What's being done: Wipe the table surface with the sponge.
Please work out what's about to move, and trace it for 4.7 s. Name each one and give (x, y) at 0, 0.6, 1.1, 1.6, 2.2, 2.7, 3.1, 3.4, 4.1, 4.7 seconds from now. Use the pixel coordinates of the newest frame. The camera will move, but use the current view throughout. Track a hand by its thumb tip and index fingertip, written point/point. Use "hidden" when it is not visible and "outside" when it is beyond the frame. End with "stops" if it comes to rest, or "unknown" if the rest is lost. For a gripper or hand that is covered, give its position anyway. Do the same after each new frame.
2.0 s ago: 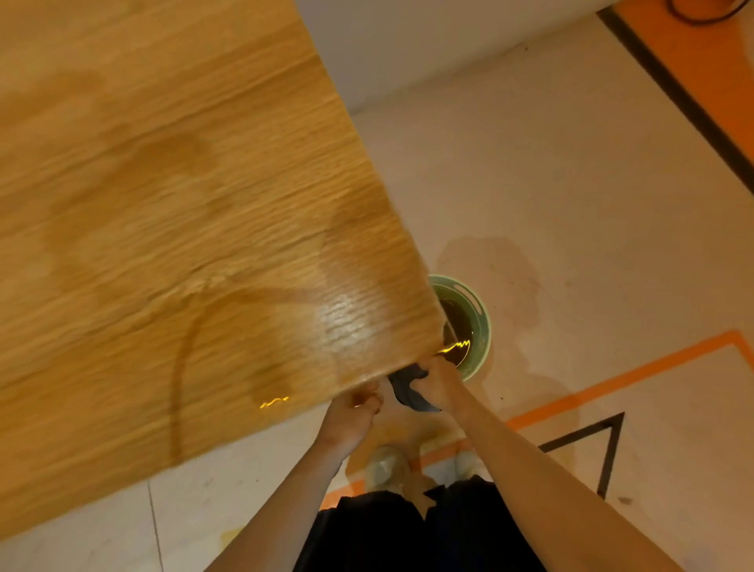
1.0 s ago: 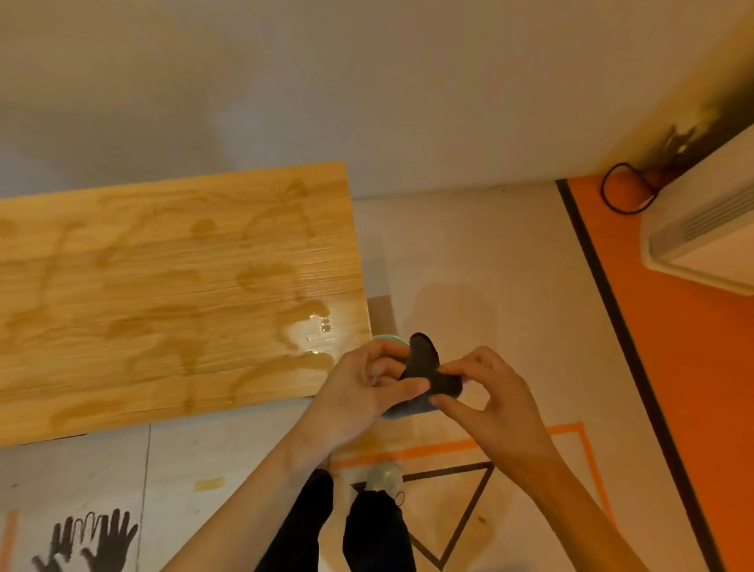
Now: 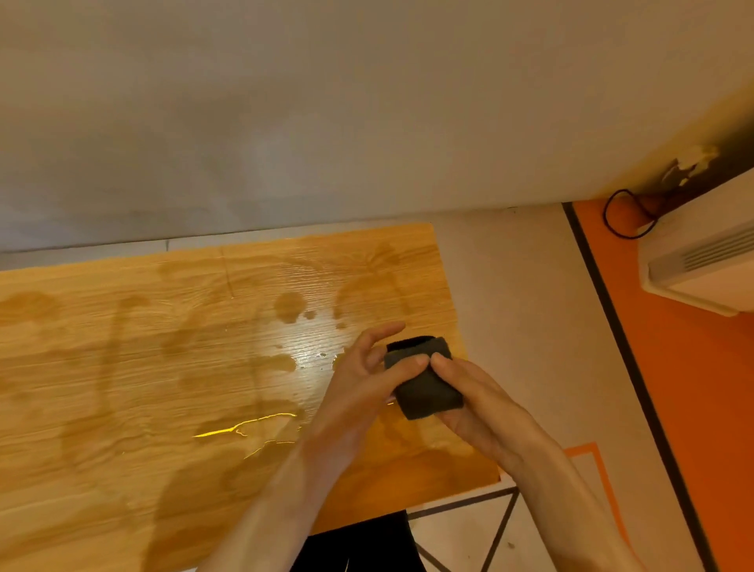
dark green sponge: (424, 379) (400, 240) (404, 285) (349, 252) (418, 230) (410, 236) (363, 241) (341, 251) (348, 332) (390, 276)
left hand: (426, 359)/(409, 323) (325, 283)/(316, 254) (324, 286)/(312, 256) (324, 284)/(310, 254) (323, 283)/(311, 253) (297, 318)/(283, 286) (299, 319)/(285, 288) (296, 317)/(281, 286) (296, 316)/(284, 286) (300, 351)/(290, 317)
right hand: (424, 352)/(402, 348) (393, 250)/(398, 213) (400, 288)/(404, 261) (340, 256)/(339, 225) (419, 228)/(425, 204) (410, 234)/(414, 206) (361, 234)/(355, 210) (328, 259)/(327, 229) (346, 340)/(332, 308) (385, 282)/(383, 252)

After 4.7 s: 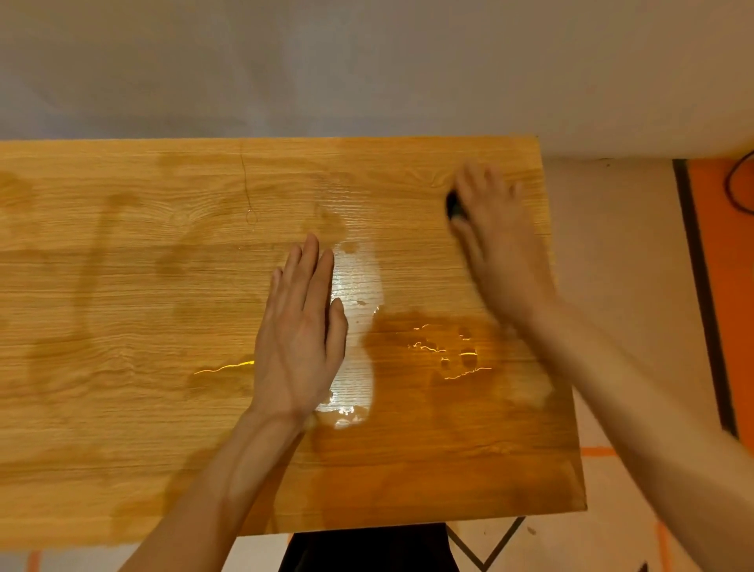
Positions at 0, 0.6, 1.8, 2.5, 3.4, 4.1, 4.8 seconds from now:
dark green sponge: (467, 208) (517, 216) (420, 349) (458, 387) (398, 440) (477, 363) (386, 490)
left hand: (331, 295)/(322, 248) (329, 299)/(320, 250) (329, 295)/(319, 249) (334, 391)/(324, 337) (331, 388)/(321, 338) stops
right hand: (458, 216)/(462, 171) (515, 220)/(530, 180) (389, 367)/(404, 309) (437, 414)/(449, 356) (377, 453)/(388, 403) (470, 364)/(485, 318) (373, 497)/(380, 466)

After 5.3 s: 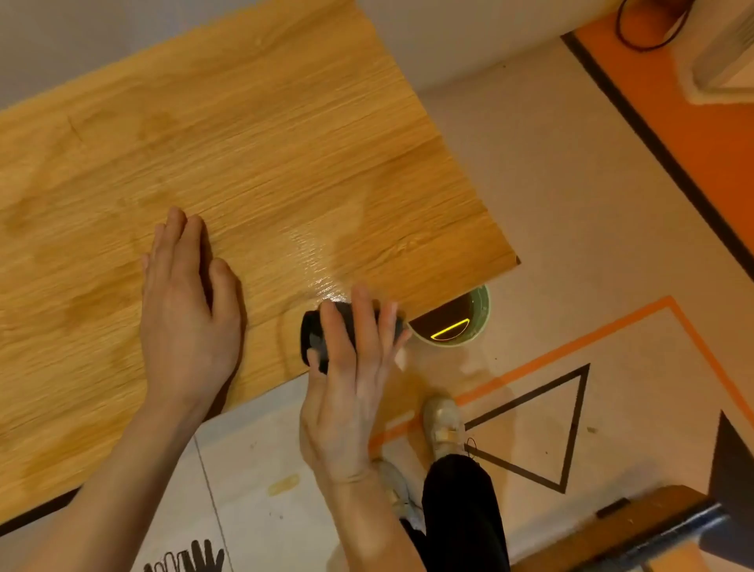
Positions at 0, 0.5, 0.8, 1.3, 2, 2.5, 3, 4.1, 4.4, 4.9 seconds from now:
dark green sponge: (342, 333) (548, 216) (493, 212) (468, 174) (380, 43) outside (250, 5) (203, 10) (11, 92) (57, 117)
left hand: (208, 258)/(183, 217) (250, 227)/(224, 177) (287, 196)/(264, 156) (290, 195)/(266, 154) (292, 194)/(269, 151) (275, 175)/(261, 140) (52, 165)/(36, 137) (58, 170)/(29, 135) (40, 172)/outside (11, 221)/outside
right hand: (330, 341)/(338, 295) (555, 193)/(554, 157) (481, 199)/(479, 175) (457, 165)/(472, 134) (367, 32)/(379, 38) outside outside (196, 2)/outside (14, 93)/(1, 61) (46, 118)/(46, 95)

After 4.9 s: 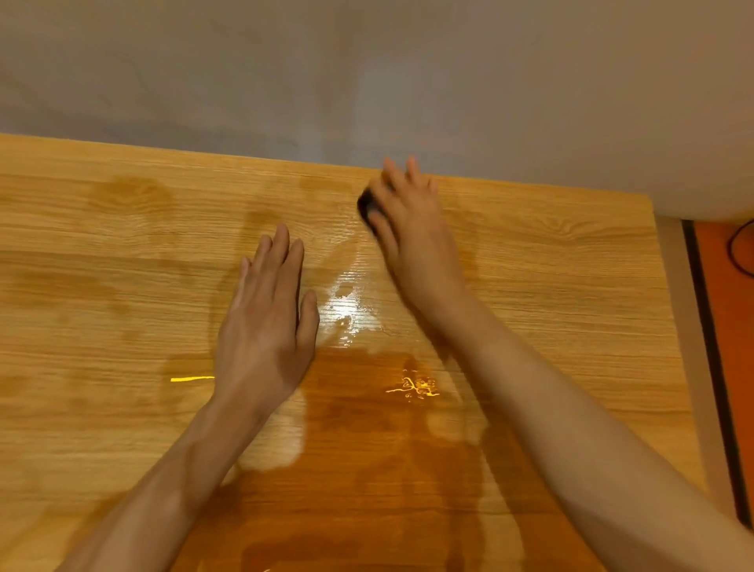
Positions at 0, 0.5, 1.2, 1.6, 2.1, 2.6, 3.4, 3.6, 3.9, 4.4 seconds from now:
dark green sponge: (377, 206) (419, 193) (459, 293) (492, 196) (516, 301) (505, 328) (422, 372) (553, 394) (375, 407) (356, 456)
left hand: (306, 289)/(291, 239) (304, 292)/(289, 241) (306, 292)/(290, 241) (308, 292)/(292, 244) (309, 290)/(291, 241) (315, 291)/(289, 238) (286, 415)/(281, 355) stops
right hand: (375, 209)/(375, 180) (418, 198)/(426, 159) (448, 312)/(456, 265) (479, 205)/(496, 165) (495, 301)/(511, 265) (495, 324)/(500, 294) (411, 389)/(414, 349) (548, 391)/(577, 356) (355, 425)/(356, 386) (335, 470)/(345, 422)

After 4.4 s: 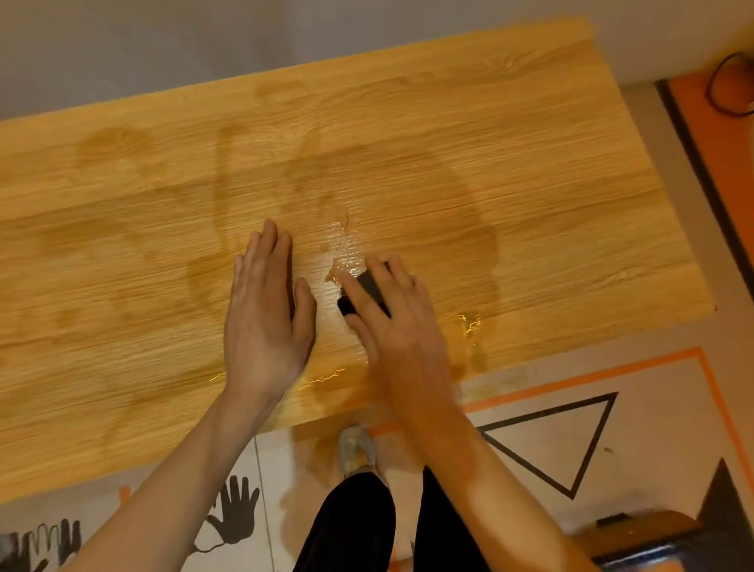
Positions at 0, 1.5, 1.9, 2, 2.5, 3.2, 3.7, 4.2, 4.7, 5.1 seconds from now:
dark green sponge: (368, 294) (410, 347) (547, 337) (543, 339) (521, 347) (287, 405) (275, 384) (250, 348) (243, 317) (367, 260)
left hand: (296, 277)/(278, 232) (281, 331)/(267, 282) (283, 336)/(267, 280) unknown
right hand: (352, 308)/(350, 269) (388, 355)/(393, 321) (534, 327)/(572, 297) unknown

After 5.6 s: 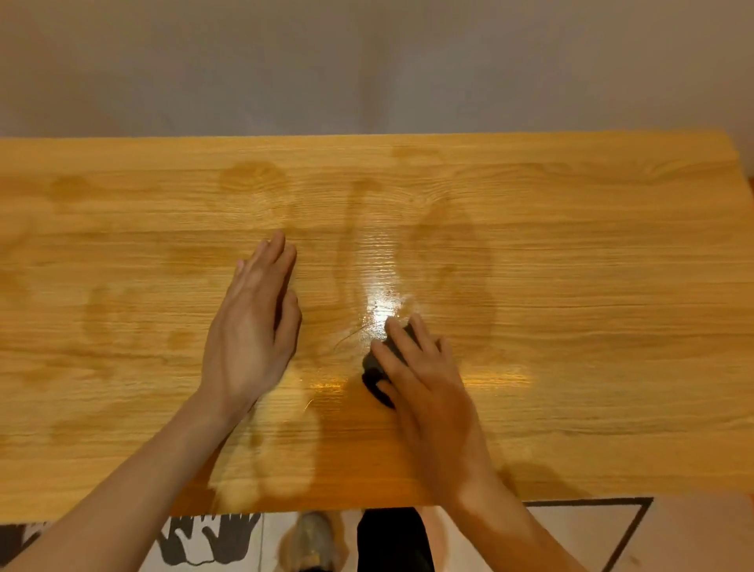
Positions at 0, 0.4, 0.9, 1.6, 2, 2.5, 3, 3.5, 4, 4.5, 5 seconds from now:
dark green sponge: (394, 366) (396, 396) (389, 324) (431, 299) (477, 216) (419, 200) (359, 175) (322, 157) (337, 140) (311, 138) (343, 136)
left hand: (289, 290)/(287, 247) (289, 292)/(288, 249) (289, 294)/(288, 252) (289, 293)/(289, 248) (279, 233)/(276, 189) (278, 228)/(278, 188) (277, 230)/(277, 187) (278, 225)/(276, 182) stops
right hand: (383, 377)/(374, 341) (379, 417)/(371, 366) (382, 329)/(373, 298) (422, 306)/(418, 263) (471, 210)/(481, 177) (421, 199)/(418, 168) (362, 173)/(363, 140) (322, 156)/(322, 120) (339, 125)/(344, 119) (309, 109)/(327, 142) (332, 108)/(356, 136)

